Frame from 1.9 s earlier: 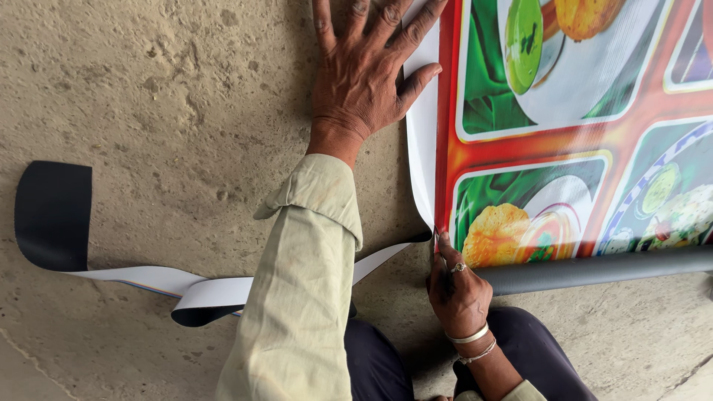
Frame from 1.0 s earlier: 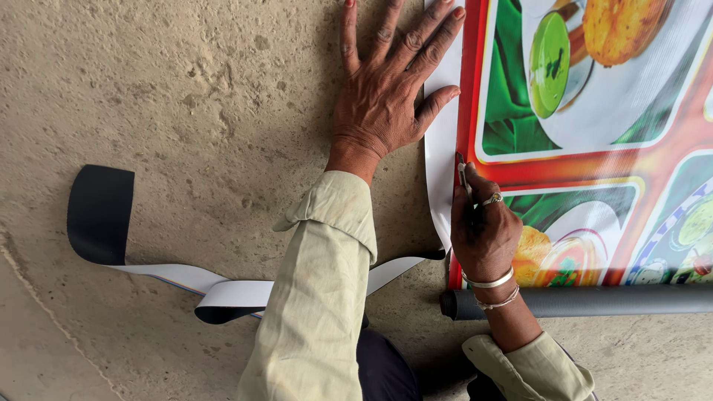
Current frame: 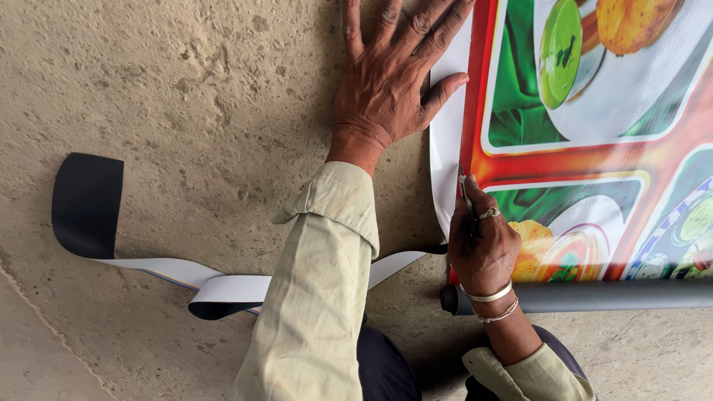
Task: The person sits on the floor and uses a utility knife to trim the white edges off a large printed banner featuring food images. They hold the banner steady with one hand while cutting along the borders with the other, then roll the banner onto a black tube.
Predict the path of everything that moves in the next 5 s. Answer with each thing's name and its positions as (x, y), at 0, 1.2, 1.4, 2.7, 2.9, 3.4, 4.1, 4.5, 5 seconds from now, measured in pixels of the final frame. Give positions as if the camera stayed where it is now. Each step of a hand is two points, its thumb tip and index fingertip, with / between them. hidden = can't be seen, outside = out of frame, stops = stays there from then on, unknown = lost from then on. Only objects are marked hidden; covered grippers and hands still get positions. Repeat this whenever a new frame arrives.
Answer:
utility knife: (468, 202) (466, 194) (467, 199) (456, 261) (460, 271) (557, 105) (561, 103) stops
long white and black trim strip: (228, 290) (228, 290) (228, 290) (228, 290) (228, 290) (228, 290) (310, 300) (261, 294) (273, 295)
left hand: (466, 77)/outside (468, 75)/outside (469, 76)/outside (467, 74)/outside (467, 77)/(464, 1) (481, 73)/outside (441, 198)/(422, 183) (410, 172)/(406, 169) (465, 156)/(446, 153)
right hand: (461, 201)/(469, 180) (463, 195)/(467, 171) (462, 199)/(465, 176) (456, 266)/(459, 248) (460, 276)/(464, 258) (556, 120)/(570, 87) (556, 121)/(574, 87) (557, 123)/(576, 87) (552, 126)/(575, 88)

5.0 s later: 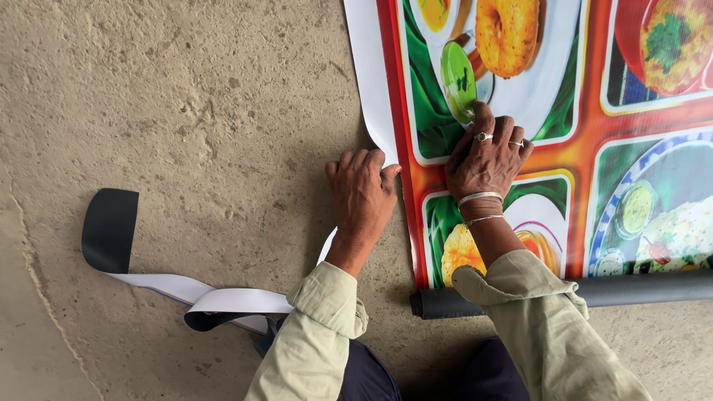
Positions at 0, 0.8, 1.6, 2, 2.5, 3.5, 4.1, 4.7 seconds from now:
utility knife: (471, 115) (470, 116) (468, 116) (408, 105) (404, 106) (406, 127) (414, 165) (411, 109)
long white and black trim strip: (251, 301) (219, 301) (232, 292) stops
left hand: (400, 166)/(384, 166) (380, 150)/(353, 129) (382, 75)/(371, 35) (383, 74)/(381, 25) (383, 76)/(379, 28) (390, 81)/(376, 33) (390, 80)/(378, 33) (390, 75)/(381, 27)
right hand: (470, 136)/(476, 103) (470, 135)/(476, 103) (460, 127)/(464, 98) (406, 111)/(405, 94) (402, 113)/(403, 102) (404, 137)/(401, 121) (410, 167)/(406, 152) (409, 116)/(412, 100)

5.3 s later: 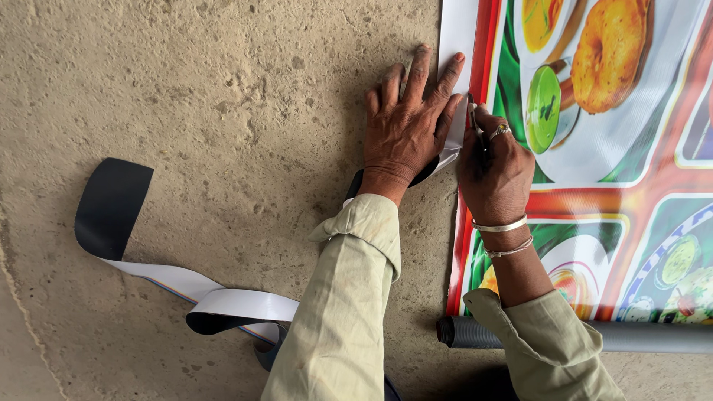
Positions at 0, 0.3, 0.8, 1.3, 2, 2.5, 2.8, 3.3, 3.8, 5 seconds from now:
utility knife: (477, 126) (477, 132) (473, 219) (580, 139) (587, 144) (654, 258) outside (613, 382) outside outside
printed food banner: (602, 189) (602, 189) (602, 189) (602, 189) (602, 189) (611, 193) (579, 188) (470, 178) (460, 161) (460, 161)
long white and black trim strip: (251, 305) (251, 305) (251, 305) (258, 317) (268, 326) (384, 117) stops
left hand: (470, 86)/(477, 29) (471, 84)/(479, 29) (474, 87)/(484, 31) (480, 74)/(450, 70) (436, 65)/(420, 55) (517, 364)/(517, 316) (480, 357)/(481, 342) (411, 348)/(409, 310) outside outside
right hand: (471, 128)/(476, 117) (473, 138)/(473, 121) (467, 213)/(467, 198) (570, 150)/(595, 123) (576, 145)/(600, 120) (648, 243)/(661, 234) outside (596, 372)/(594, 366) outside outside

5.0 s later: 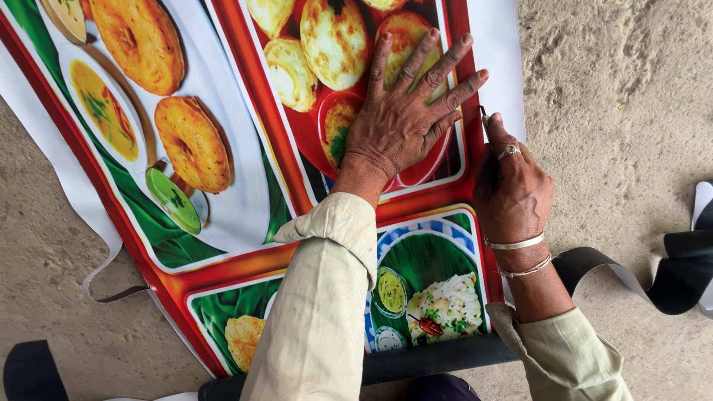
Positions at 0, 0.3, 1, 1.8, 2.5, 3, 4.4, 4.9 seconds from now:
utility knife: (487, 131) (485, 129) (485, 135) (489, 172) (493, 203) (497, 221) (502, 277) (505, 285)
right hand: (490, 149)/(490, 115) (490, 143)/(486, 113) (493, 153)/(487, 123) (497, 189)/(493, 160) (500, 220)/(497, 192) (502, 241)/(500, 210) (509, 298)/(509, 265) (512, 310)/(511, 277)

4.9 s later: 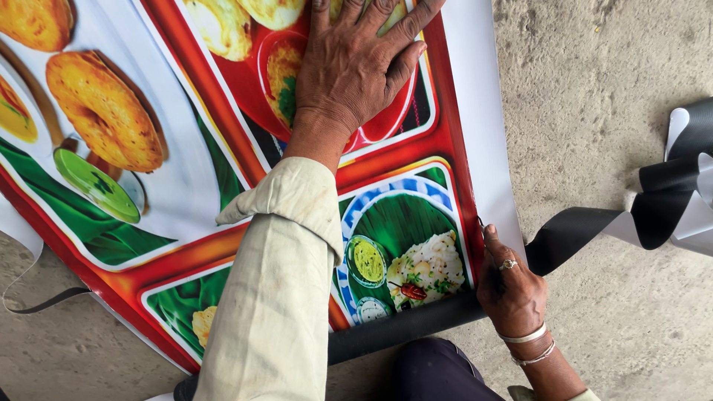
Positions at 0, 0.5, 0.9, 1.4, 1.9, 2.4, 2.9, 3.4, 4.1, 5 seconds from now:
utility knife: (485, 237) (488, 253) (492, 266) (542, 301) (518, 242) (521, 240) (513, 241) (558, 187) (532, 162) (663, 57)
curled white and black trim strip: (652, 223) (652, 223) (652, 223) (652, 223) (657, 213) (661, 223) (678, 219) (707, 202) (699, 193) (634, 118)
right hand: (493, 262)/(490, 228) (495, 274)/(494, 243) (498, 287)/(495, 258) (535, 304)/(545, 287) (498, 251)/(527, 233) (505, 247)/(524, 244) (508, 246)/(526, 249) (545, 226)/(563, 185) (542, 151)/(555, 157) (670, 47)/(699, 48)

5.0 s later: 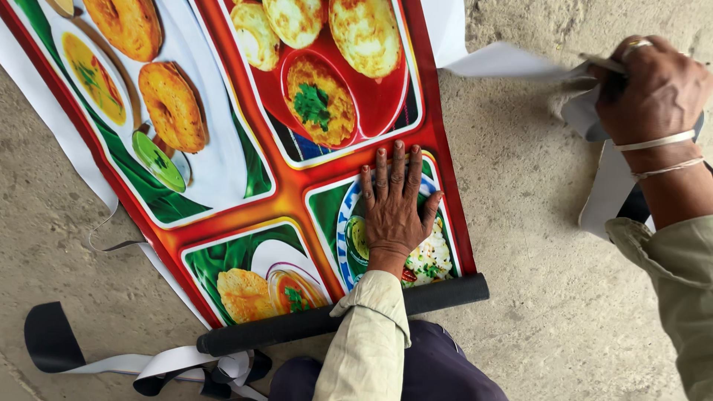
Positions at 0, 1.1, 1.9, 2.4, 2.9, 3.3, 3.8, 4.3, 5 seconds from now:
utility knife: (605, 65) (502, 296) (526, 238) (495, 147) (477, 150) (530, 233) (532, 247) (551, 233) (458, 249)
printed food banner: (284, 173) (311, 167) (313, 148) (287, 114) (288, 113) (341, 160) (336, 162) (344, 160) (352, 169)
curled white and black trim strip: (590, 117) (569, 97) stops
left hand: (439, 191)/(415, 148) (202, 358)/(188, 350) (178, 331)/(197, 313) (109, 279)/(129, 250) (144, 270)/(148, 250) (236, 328)/(234, 321) (228, 347)/(225, 326) (250, 337)/(243, 325) (208, 264)/(183, 233)
right hand: (611, 57)/(630, 56) (480, 306)/(486, 293) (508, 247)/(507, 245) (478, 159)/(478, 142) (462, 164)/(469, 144) (515, 244)/(523, 232) (517, 258)/(522, 238) (527, 238)/(536, 229) (445, 258)/(451, 234)

